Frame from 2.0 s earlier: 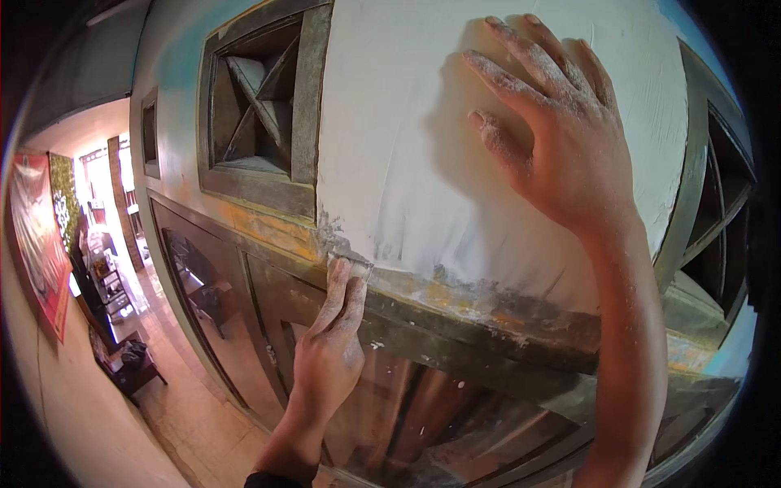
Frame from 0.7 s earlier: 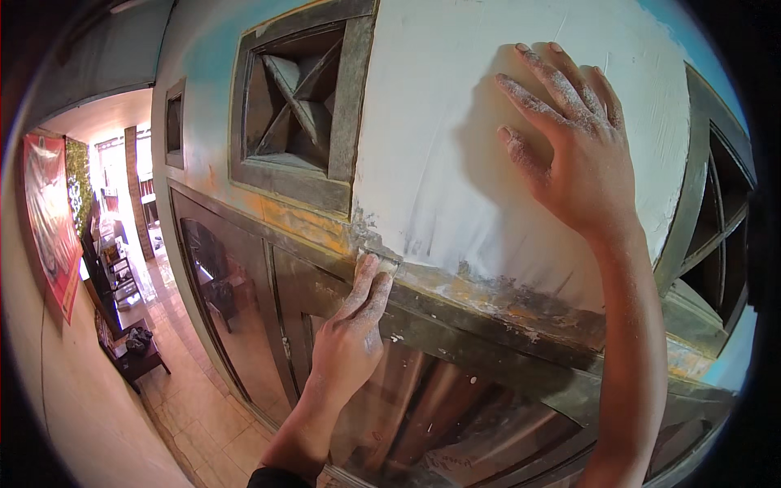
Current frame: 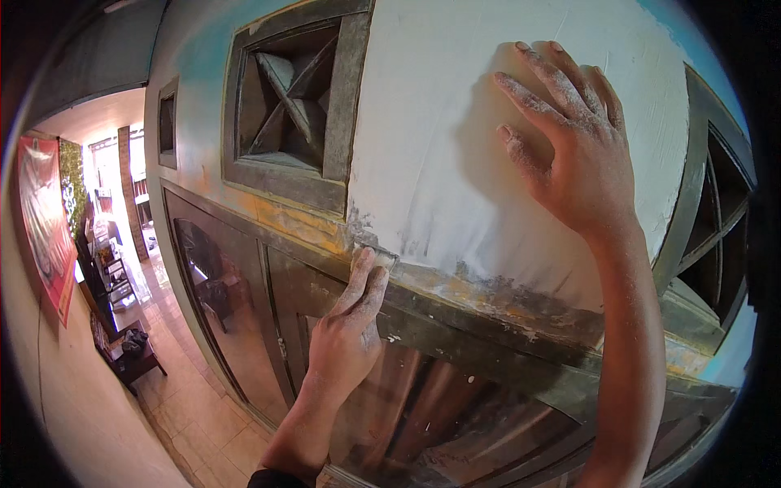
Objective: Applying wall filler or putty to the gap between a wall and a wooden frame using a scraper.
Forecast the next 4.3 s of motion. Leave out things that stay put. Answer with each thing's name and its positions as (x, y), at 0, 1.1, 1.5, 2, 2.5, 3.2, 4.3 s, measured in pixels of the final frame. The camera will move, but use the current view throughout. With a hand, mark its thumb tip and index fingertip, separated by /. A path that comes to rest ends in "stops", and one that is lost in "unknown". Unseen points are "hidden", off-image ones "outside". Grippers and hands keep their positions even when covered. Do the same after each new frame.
small putty scraper: (375, 259) (385, 262) (384, 261) (387, 266) (391, 272) (401, 278) (407, 271)
left hand: (359, 315)/(383, 270) (370, 313)/(393, 273) (370, 315)/(394, 276) (369, 318)/(394, 280) (379, 326)/(402, 282) (386, 333)/(411, 287) (388, 330)/(417, 285)
right hand: (522, 126)/(506, 80) (511, 113)/(498, 67) (517, 111)/(503, 68) unknown

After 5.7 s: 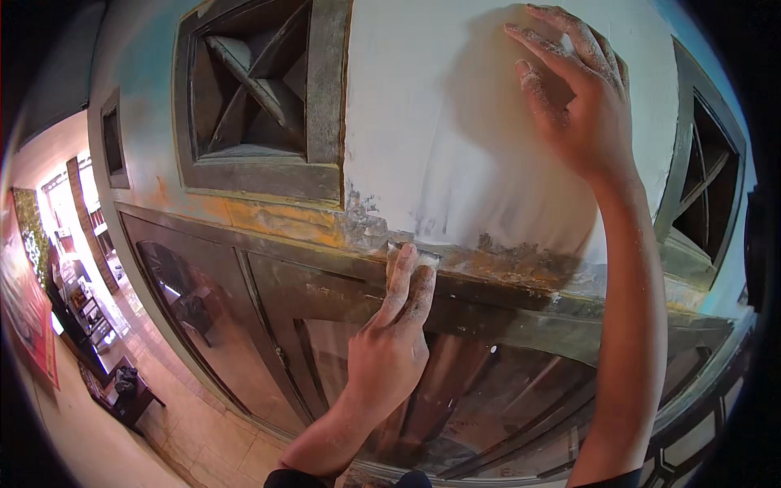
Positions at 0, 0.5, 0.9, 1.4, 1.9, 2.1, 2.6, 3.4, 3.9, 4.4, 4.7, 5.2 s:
left hand: (405, 315)/(431, 266) (407, 317)/(433, 264) (405, 315)/(432, 265) (414, 301)/(435, 263) (408, 309)/(430, 271) (408, 308)/(431, 270) (407, 305)/(430, 266) (403, 301)/(428, 263) (405, 303)/(429, 261) (405, 299)/(429, 263) stops

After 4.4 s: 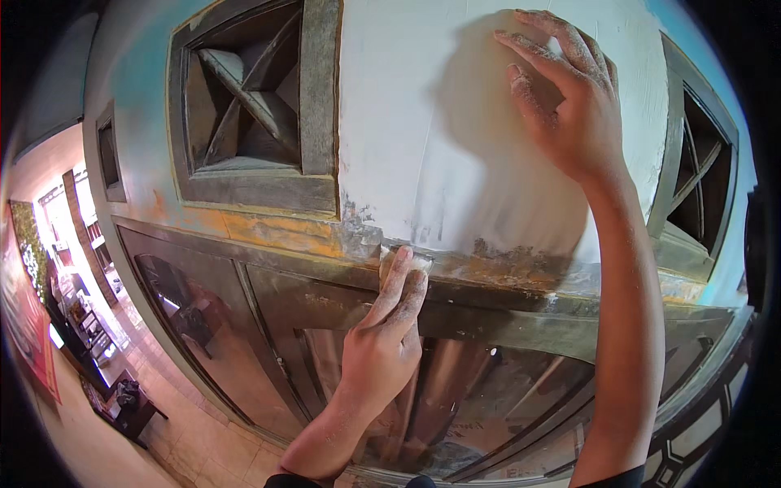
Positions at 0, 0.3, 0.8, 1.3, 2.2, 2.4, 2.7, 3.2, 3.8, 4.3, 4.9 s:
small putty scraper: (406, 260) (407, 259) (410, 253) (410, 247) (393, 254) (391, 253) stops
left hand: (404, 306)/(425, 270) (403, 307)/(426, 270) (406, 304)/(429, 267) (405, 301)/(429, 264) (391, 300)/(406, 270) (388, 299)/(405, 268) (385, 300)/(404, 270) (390, 302)/(409, 269) (387, 303)/(405, 272) (388, 296)/(407, 264) (383, 295)/(399, 264)

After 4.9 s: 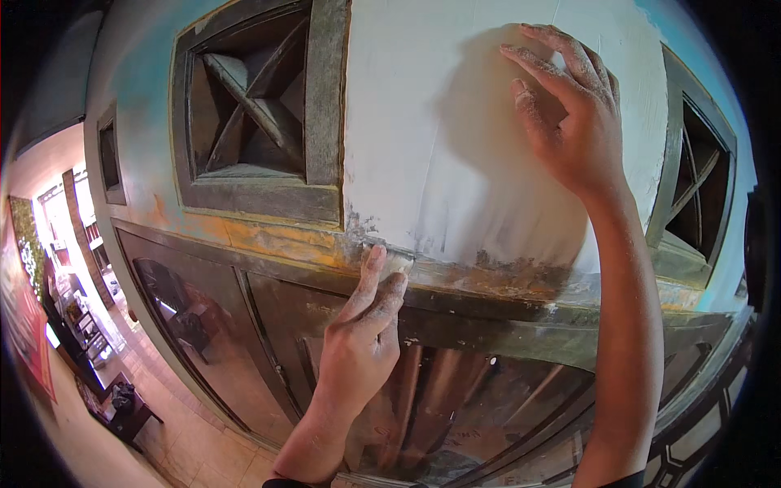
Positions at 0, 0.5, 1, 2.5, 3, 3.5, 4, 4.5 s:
small putty scraper: (388, 261) (385, 261) (381, 258) (371, 255) (364, 256) (357, 253) stops
left hand: (383, 306)/(400, 275) (381, 306)/(398, 276) (380, 307)/(394, 275) (369, 305)/(384, 272) (362, 305)/(377, 273) (357, 299)/(369, 269) (350, 292)/(365, 259) (354, 295)/(367, 263)

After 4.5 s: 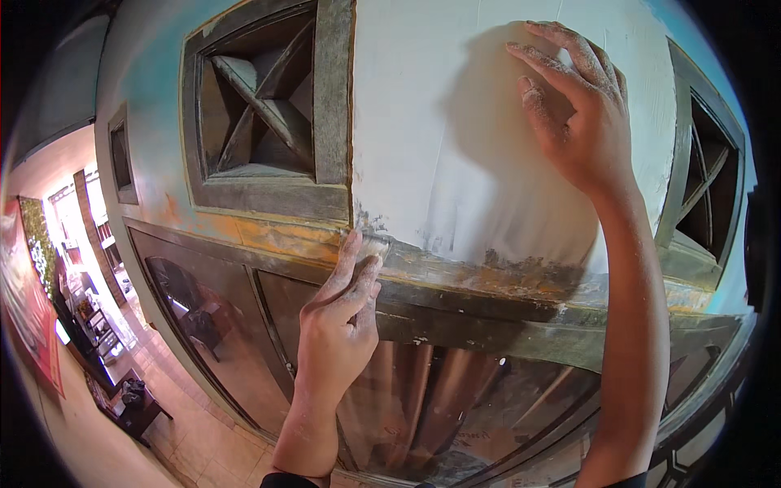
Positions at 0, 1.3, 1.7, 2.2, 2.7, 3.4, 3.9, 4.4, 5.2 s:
small putty scraper: (365, 246) (350, 238) (348, 243) (352, 236) (355, 243) stops
left hand: (363, 293)/(376, 262) (352, 285)/(363, 253) (348, 286)/(361, 255) (348, 282)/(362, 250) (355, 290)/(369, 259) (356, 292)/(369, 263) (357, 284)/(370, 256) (360, 287)/(372, 260) (361, 289)/(373, 256)

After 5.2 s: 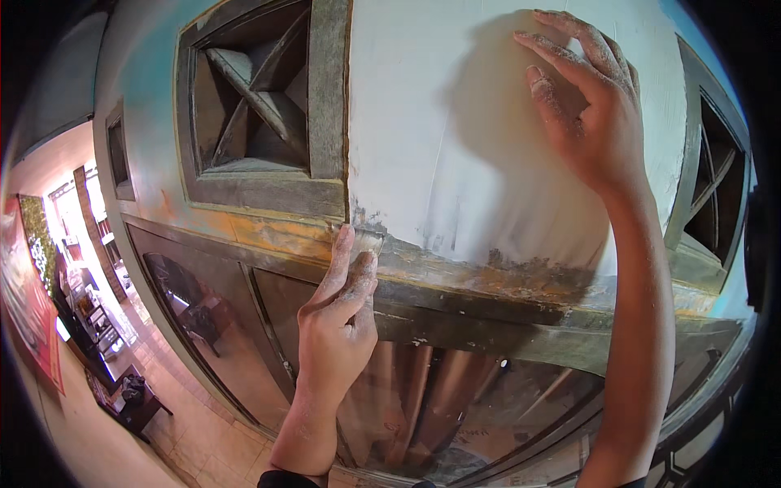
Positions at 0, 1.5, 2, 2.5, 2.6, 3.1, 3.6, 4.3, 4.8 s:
small putty scraper: (358, 242) (364, 248) (369, 244) (372, 251) (372, 250) (373, 248) (376, 248) (377, 250) (377, 255)
left hand: (361, 289)/(373, 255) (366, 299)/(380, 266) (368, 294)/(383, 264) (372, 298)/(385, 268) (372, 298)/(385, 267) (374, 295)/(387, 263) (375, 298)/(388, 264) stops
right hand: (547, 74)/(523, 38) (546, 76)/(539, 47) (543, 73)/(540, 48) (548, 75)/(540, 46) (545, 76)/(538, 44) (547, 71)/(527, 38) (551, 70)/(529, 39) (548, 69)/(529, 38) (546, 73)/(539, 45)

